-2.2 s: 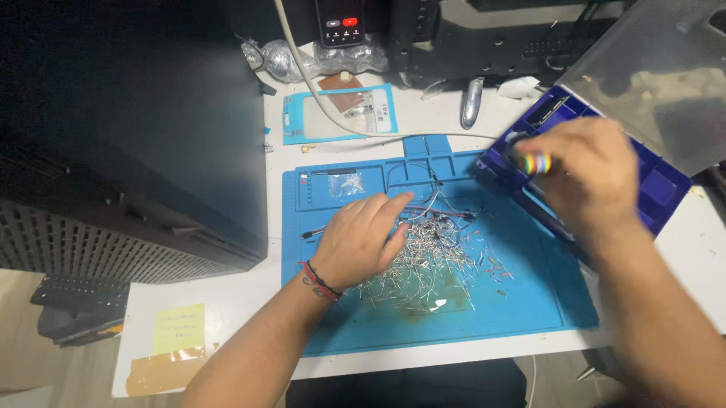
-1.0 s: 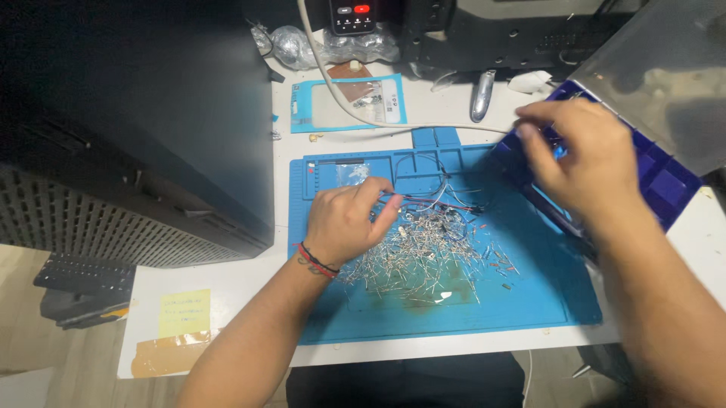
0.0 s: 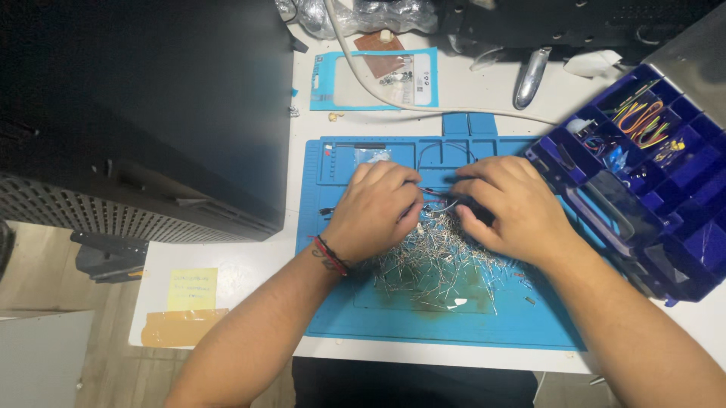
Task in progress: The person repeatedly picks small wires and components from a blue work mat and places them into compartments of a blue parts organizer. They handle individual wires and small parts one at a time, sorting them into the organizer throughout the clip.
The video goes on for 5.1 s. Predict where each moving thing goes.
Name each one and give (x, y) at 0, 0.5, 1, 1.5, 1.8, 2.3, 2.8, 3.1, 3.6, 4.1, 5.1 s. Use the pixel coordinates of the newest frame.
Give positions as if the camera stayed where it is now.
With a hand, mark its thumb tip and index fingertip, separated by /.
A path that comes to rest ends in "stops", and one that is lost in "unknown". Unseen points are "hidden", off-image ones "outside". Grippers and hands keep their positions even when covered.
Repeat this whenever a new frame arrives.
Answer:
red, white and purple ribbon wire: (429, 190) (417, 189) (405, 167) (398, 216) (416, 240) (443, 219) (466, 201) (485, 202) (467, 219) (453, 219) (441, 222)
left hand: (419, 202)/(408, 207) (399, 183)/(392, 183) (368, 164)/(371, 153) (411, 216)/(384, 221) (424, 226)/(436, 217) (441, 237)/(461, 201) (438, 211)/(443, 194) (450, 232)/(459, 224) (458, 245)/(466, 233) (456, 235)/(460, 224) (448, 222)/(455, 214)
right hand: (453, 204)/(456, 191) (452, 194)/(464, 192) (455, 188)/(462, 186) (444, 210)/(441, 205) (458, 221)/(457, 204) (453, 236)/(444, 239) (517, 183)/(508, 182) (503, 182)/(499, 166) (473, 205)/(452, 189) (441, 234)/(441, 200) (440, 215)/(441, 209)

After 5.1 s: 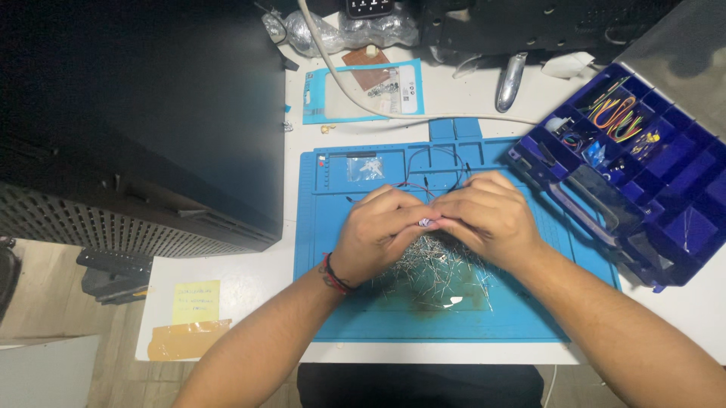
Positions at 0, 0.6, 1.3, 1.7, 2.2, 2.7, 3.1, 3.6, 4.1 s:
red, white and purple ribbon wire: (427, 222) (543, 125) hidden hidden hidden (611, 104) stops
left hand: (435, 223)/(441, 215) (438, 233)/(432, 213) (436, 239)/(432, 221) (435, 240)/(430, 226) (435, 238)/(432, 228) (435, 238)/(432, 230) (420, 218)/(416, 212) (397, 198)/(394, 198) (403, 209)/(399, 203)
right hand: (429, 217)/(430, 211) (583, 119)/(559, 112) (643, 102)/(631, 102) (627, 110)/(615, 109) (636, 138)/(606, 112) (678, 77)/(648, 66) (501, 170)/(482, 159) (452, 199)/(447, 195) (454, 200)/(449, 199)

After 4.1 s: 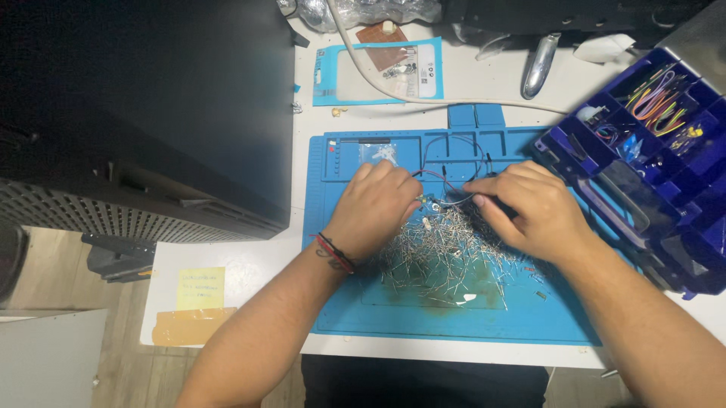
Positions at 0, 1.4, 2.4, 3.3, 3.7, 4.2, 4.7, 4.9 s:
small yellow and teal component: (421, 199) (584, 149) (565, 141) (572, 146) stops
left hand: (418, 200)/(413, 193) (449, 215)/(446, 200) (448, 218)/(442, 212) (402, 182)/(385, 179) (378, 165)/(349, 183) (379, 203)/(382, 202) (361, 211)/(384, 199) (373, 210)/(365, 214)
right hand: (474, 193)/(469, 192) (598, 154)/(601, 150) (588, 154)/(580, 151) (483, 200)/(478, 181) (481, 194)/(483, 187) (483, 189)/(484, 182) (481, 195)/(480, 182) (481, 195)/(480, 178)

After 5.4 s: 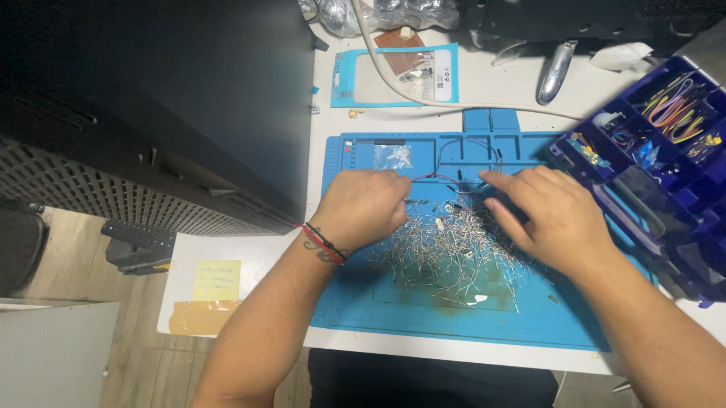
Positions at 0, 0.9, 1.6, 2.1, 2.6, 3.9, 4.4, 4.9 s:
small brass metal connectors: (411, 204) (426, 190) (448, 199) (469, 208) (463, 209) (595, 145) stops
left hand: (396, 201)/(389, 202) (419, 195)/(407, 198) (436, 201)/(429, 200) (461, 210)/(464, 204) (465, 214)/(471, 194) (460, 217)/(461, 204) (452, 209)/(453, 198) (435, 195)/(425, 195)
right hand: (490, 202)/(486, 175) (479, 214)/(472, 193) (481, 214)/(474, 192) (475, 210)/(478, 211) (473, 212)/(476, 212) (607, 150)/(611, 136) (603, 158)/(609, 113) (526, 181)/(523, 160)

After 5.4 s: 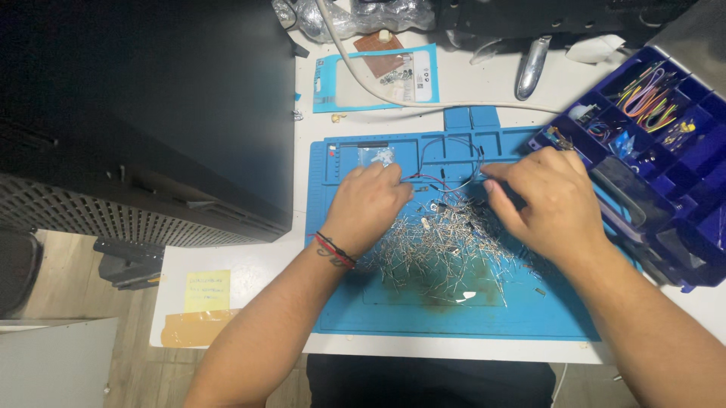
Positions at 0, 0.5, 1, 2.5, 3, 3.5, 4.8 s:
small silver metal component: hidden hidden (453, 216) (462, 220) (464, 206) (583, 134) hidden
left hand: (411, 194)/(396, 199) (397, 192)/(394, 200) (445, 212)/(446, 209) (456, 225)/(464, 209) (454, 222)/(461, 198) (449, 214)/(448, 198) (361, 145)/(359, 128)
right hand: (490, 184)/(486, 174) (488, 185)/(483, 176) (462, 215)/(457, 183) (463, 222)/(471, 222) (463, 215)/(473, 214) (594, 136)/(595, 130) (520, 170)/(510, 159)

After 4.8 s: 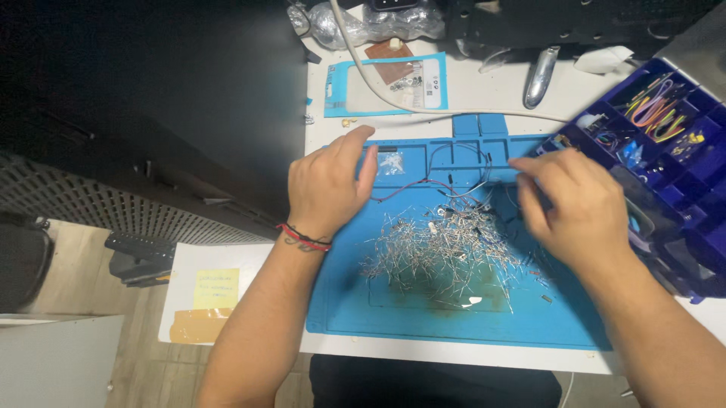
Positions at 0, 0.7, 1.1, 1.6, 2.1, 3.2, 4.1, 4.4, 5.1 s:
thin red jumper wire: (423, 181) (423, 185) (450, 197) (458, 196) (504, 185) (460, 222) (437, 195) (445, 190) (471, 214)
left hand: (370, 148)/(368, 132) (402, 184)/(393, 184) (439, 202)/(440, 199) (432, 213)/(434, 209) (453, 229)/(470, 231) (445, 203)/(460, 199) (435, 207)/(453, 196) (446, 198)/(459, 185) (454, 223)/(477, 216)
right hand: (526, 175)/(517, 164) (495, 189)/(487, 175) (483, 197)/(484, 192) (474, 208)/(476, 169) (544, 157)/(531, 154) (470, 266)/(470, 260) (466, 207)/(464, 217) (458, 226)/(460, 227) (471, 218)/(480, 223)

